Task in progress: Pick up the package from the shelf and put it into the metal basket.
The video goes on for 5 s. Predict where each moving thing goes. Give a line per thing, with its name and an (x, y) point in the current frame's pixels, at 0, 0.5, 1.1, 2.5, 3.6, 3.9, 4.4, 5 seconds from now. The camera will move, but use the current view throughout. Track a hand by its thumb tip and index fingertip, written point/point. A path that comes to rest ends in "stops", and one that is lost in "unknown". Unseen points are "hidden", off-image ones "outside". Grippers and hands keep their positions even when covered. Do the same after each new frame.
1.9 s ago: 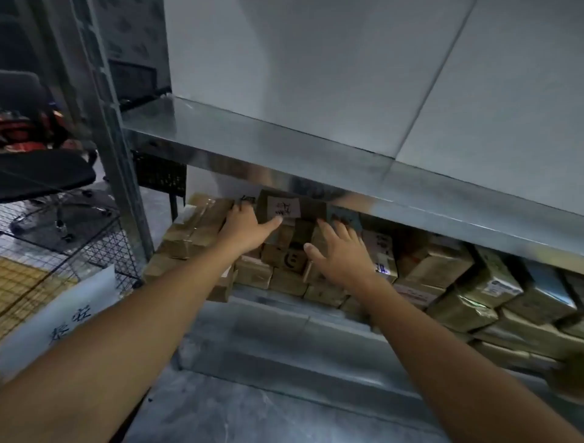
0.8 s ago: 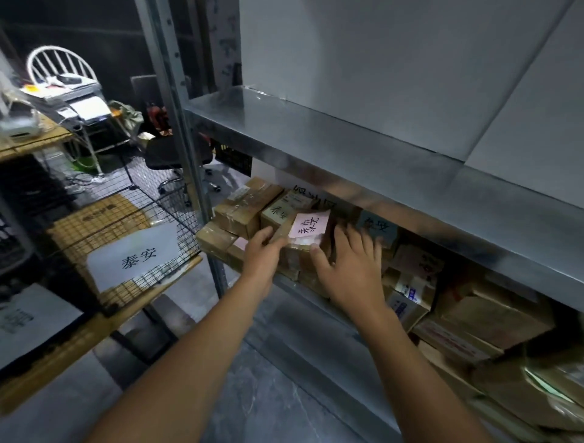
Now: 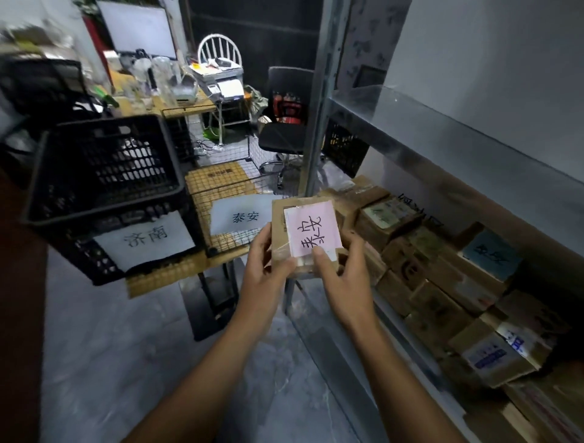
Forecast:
small cardboard box with pink note: (307, 234) (211, 210) (191, 159) (194, 161) (193, 158) (193, 158) (193, 158) hidden
left hand: (297, 258)/(278, 224) (201, 218)/(179, 192) (180, 164)/(169, 147) (204, 143)/(166, 124) (203, 145)/(188, 129) (199, 148)/(194, 130) (234, 172)/(246, 154) (371, 268)/(378, 239)
right hand: (316, 249)/(332, 232) (220, 208)/(240, 187) (200, 156)/(216, 136) (198, 169)/(203, 154) (212, 144)/(221, 134) (222, 150)/(237, 138) (252, 180)/(286, 178) (392, 314)/(438, 308)

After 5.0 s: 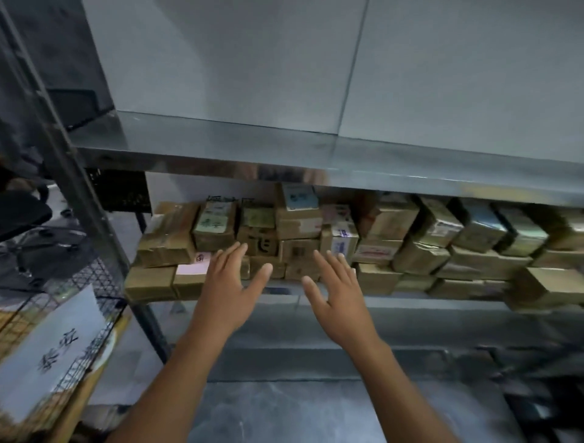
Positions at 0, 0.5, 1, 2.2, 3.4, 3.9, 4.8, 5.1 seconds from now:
cardboard box with blue note: (298, 210) (298, 210) (300, 214) (287, 222) outside outside outside outside
left hand: (266, 264)/(244, 241) (287, 234)/(264, 225) (291, 199)/(279, 205) (282, 237)/(261, 217) outside outside outside outside
right hand: (306, 278)/(315, 249) (325, 252)/(332, 231) (316, 220)/(327, 211) (316, 235)/(313, 213) outside outside outside outside

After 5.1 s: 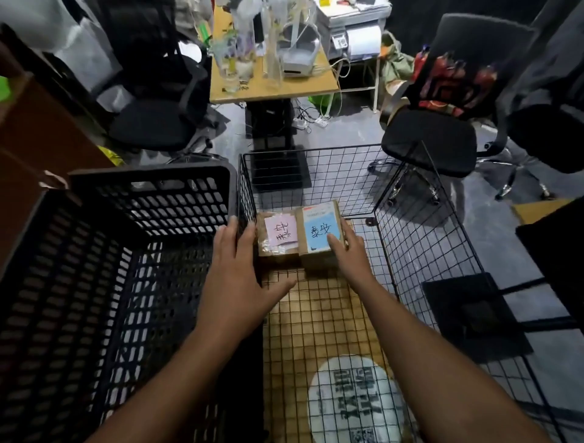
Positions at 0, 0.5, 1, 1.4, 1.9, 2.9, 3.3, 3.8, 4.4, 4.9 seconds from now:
left hand: (297, 276)/(248, 215) (296, 277)/(251, 216) (296, 278)/(251, 219) (285, 313)/(261, 247) outside/(312, 413) unknown
right hand: (332, 234)/(343, 217) (319, 256)/(339, 225) (320, 254)/(341, 224) (332, 285)/(361, 256) outside unknown

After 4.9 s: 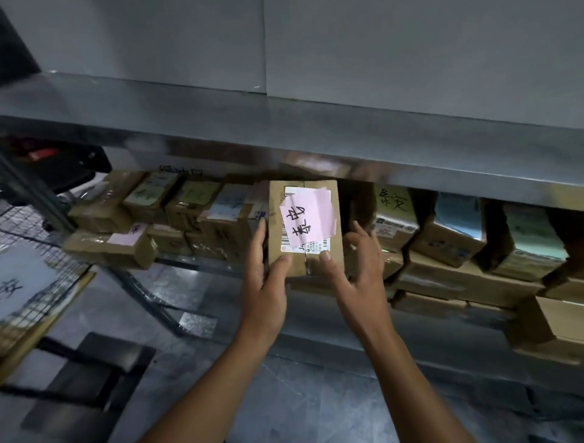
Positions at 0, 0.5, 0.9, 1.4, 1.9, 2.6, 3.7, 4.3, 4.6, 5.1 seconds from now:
larger cardboard box with pink note: (305, 226) (166, 266) outside outside outside outside outside outside outside outside
left hand: (286, 255)/(266, 220) (138, 288)/(107, 256) outside outside outside outside outside outside outside outside
right hand: (323, 255)/(335, 238) (161, 285)/(192, 267) outside outside outside outside outside outside outside outside

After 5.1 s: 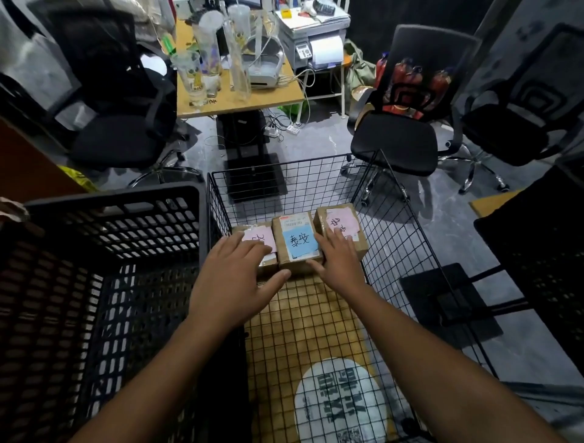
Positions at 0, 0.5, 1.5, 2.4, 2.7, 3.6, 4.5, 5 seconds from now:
left hand: (289, 270)/(271, 248) (278, 339)/(272, 273) unknown
right hand: (308, 259)/(317, 230) (342, 309)/(367, 276) unknown

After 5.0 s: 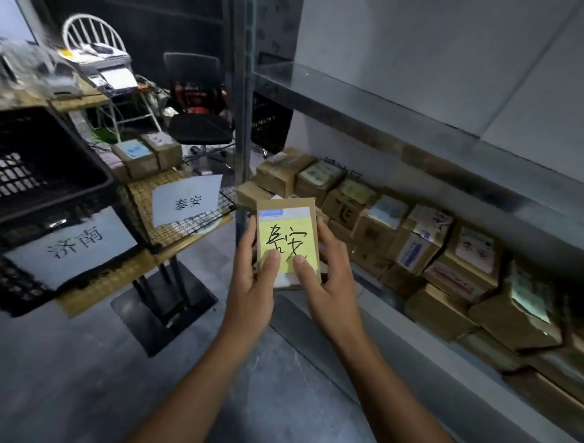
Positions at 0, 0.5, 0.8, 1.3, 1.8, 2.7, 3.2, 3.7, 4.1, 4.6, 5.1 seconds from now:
cardboard box with yellow note: (287, 242) (193, 203) (164, 153) (158, 124) (141, 129) (117, 175) (117, 181) (123, 180) stops
left hand: (273, 250)/(255, 216) (179, 208)/(153, 182) (156, 151)/(129, 129) (131, 128)/(103, 113) (103, 134)/(71, 124) (115, 146)/(80, 128) (115, 143)/(81, 128) (112, 142)/(82, 127) (112, 136)/(97, 121) (158, 150)/(161, 135) (289, 206)/(296, 174)
right hand: (298, 256)/(317, 216) (205, 205)/(215, 173) (179, 150)/(185, 127) (170, 119)/(171, 97) (147, 121)/(150, 110) (118, 165)/(123, 164) (124, 184)/(126, 172) (120, 168)/(127, 160) (125, 132)/(137, 125) (180, 137)/(205, 131) (308, 210)/(335, 198)

